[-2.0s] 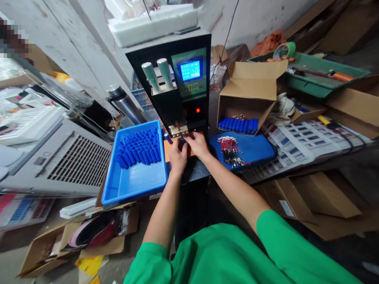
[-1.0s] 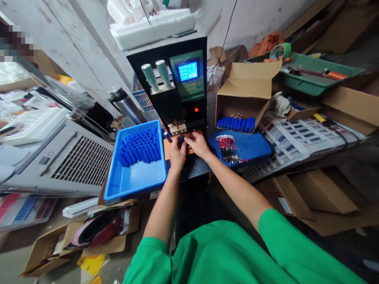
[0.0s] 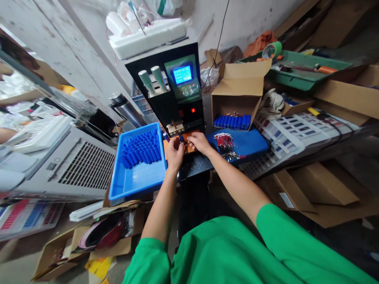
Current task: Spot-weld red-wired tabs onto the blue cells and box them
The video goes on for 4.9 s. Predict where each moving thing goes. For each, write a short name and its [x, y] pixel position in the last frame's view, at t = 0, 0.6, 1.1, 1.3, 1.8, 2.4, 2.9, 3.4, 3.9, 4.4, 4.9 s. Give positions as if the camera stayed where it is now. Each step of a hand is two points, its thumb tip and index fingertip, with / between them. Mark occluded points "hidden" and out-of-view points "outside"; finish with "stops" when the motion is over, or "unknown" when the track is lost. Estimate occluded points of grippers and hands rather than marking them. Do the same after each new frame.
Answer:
left hand: [182, 142]/[181, 140] [184, 149]/[185, 150] [184, 150]/[185, 144] [188, 149]/[186, 138] [184, 142]/[184, 141] stops

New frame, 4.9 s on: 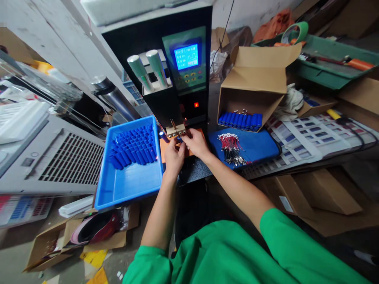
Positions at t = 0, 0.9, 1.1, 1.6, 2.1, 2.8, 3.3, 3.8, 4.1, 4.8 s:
blue cylindrical battery cell: [178, 142] [193, 143] [203, 132] [251, 114] [246, 115] hidden hidden hidden hidden hidden
left hand: [184, 142]/[183, 139] [191, 145]/[190, 141] [198, 147]/[196, 140] [197, 155]/[199, 153] [197, 156]/[199, 154] [199, 156]/[199, 154] [200, 155]/[200, 155] [200, 156]/[200, 154] [198, 156]/[198, 154] [197, 155]/[197, 153]
right hand: [180, 134]/[183, 137] [189, 143]/[192, 148] [206, 132]/[204, 133] [252, 118]/[251, 110] [249, 120]/[246, 116] [257, 136]/[253, 135] [259, 137]/[255, 136] [258, 138]/[253, 136] [254, 137]/[251, 136] [238, 140]/[242, 144]

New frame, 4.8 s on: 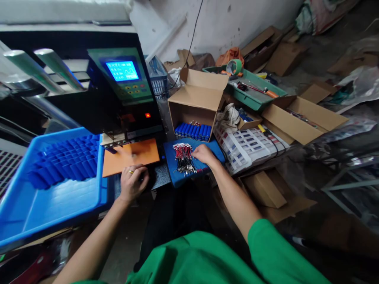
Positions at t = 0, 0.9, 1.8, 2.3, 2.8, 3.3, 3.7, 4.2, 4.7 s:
blue cylindrical battery cell: [111, 149] [111, 149] [111, 149] [111, 149] [111, 149] [117, 158] [127, 158] stops
short wires with metal tabs: [192, 155] [191, 145] [144, 174] [144, 177] [136, 178] [146, 179] [140, 161] [130, 152] [126, 151]
left hand: [147, 172]/[147, 170] [150, 172]/[150, 166] [144, 184]/[147, 178] [141, 182]/[144, 183] [130, 178]/[129, 178] [122, 155]/[124, 154] [132, 159]/[133, 156] [130, 159]/[132, 153] [130, 159]/[131, 153]
right hand: [193, 154]/[195, 158] [188, 141]/[192, 144] [140, 170]/[146, 171] [142, 174]/[148, 174] [135, 182]/[142, 183] [142, 175]/[148, 177] [137, 155]/[143, 157] [128, 150]/[129, 153] [125, 150]/[129, 153]

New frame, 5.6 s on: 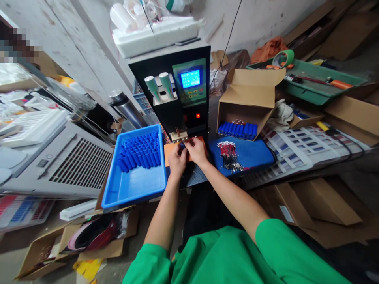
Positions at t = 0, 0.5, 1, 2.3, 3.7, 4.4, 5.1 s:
short wires with metal tabs: [184, 141] [184, 143] [189, 148] [187, 153] [193, 147] [190, 146] [183, 143]
left hand: [185, 148]/[185, 143] [186, 148]/[186, 144] [184, 150]/[181, 145] [185, 154]/[185, 155] [185, 147]/[185, 149] [186, 147]/[185, 145] [185, 148]/[184, 144]
right hand: [183, 139]/[185, 143] [185, 142]/[189, 147] [188, 142]/[194, 147] [188, 150]/[190, 151] [191, 141]/[195, 145] [188, 141]/[192, 145] [184, 141]/[186, 145]

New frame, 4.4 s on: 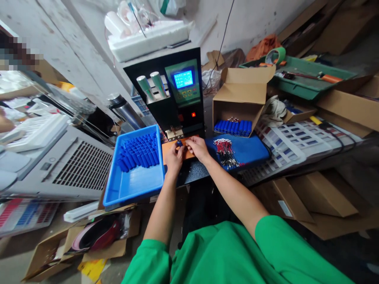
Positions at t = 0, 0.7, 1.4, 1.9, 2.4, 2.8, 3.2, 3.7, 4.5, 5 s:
blue cylindrical battery cell: [179, 145] [179, 146] [178, 145] [178, 145] [180, 145] [185, 146] [217, 125] [230, 119] [226, 121] hidden
left hand: [183, 146]/[182, 144] [181, 146]/[181, 143] [182, 147]/[181, 144] [182, 147]/[181, 144] [183, 147]/[182, 145] [186, 147]/[185, 145] [215, 122]/[211, 123] [236, 114]/[232, 121] [233, 120]/[227, 117] [238, 130]/[239, 123]

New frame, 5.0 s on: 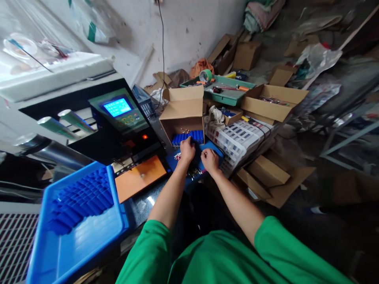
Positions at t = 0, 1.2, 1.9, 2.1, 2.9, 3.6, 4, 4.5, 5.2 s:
short wires with metal tabs: hidden [193, 159] [168, 170] [156, 181] [154, 190] [151, 194] [149, 206] [161, 204] [162, 205]
left hand: [195, 144]/[194, 138] [166, 189]/[168, 187] [158, 189]/[158, 183] [155, 190]/[155, 184] [151, 194]/[153, 191] [152, 196]/[153, 198] [151, 206]/[151, 209] [108, 215]/[87, 216] [116, 209]/[100, 213]
right hand: [204, 153]/[202, 153] [192, 156]/[195, 160] [165, 165]/[169, 165] [153, 178]/[157, 178] [151, 183]/[155, 183] [147, 193]/[151, 191] [144, 209]/[152, 206] [156, 206]/[163, 204] [156, 207]/[164, 206]

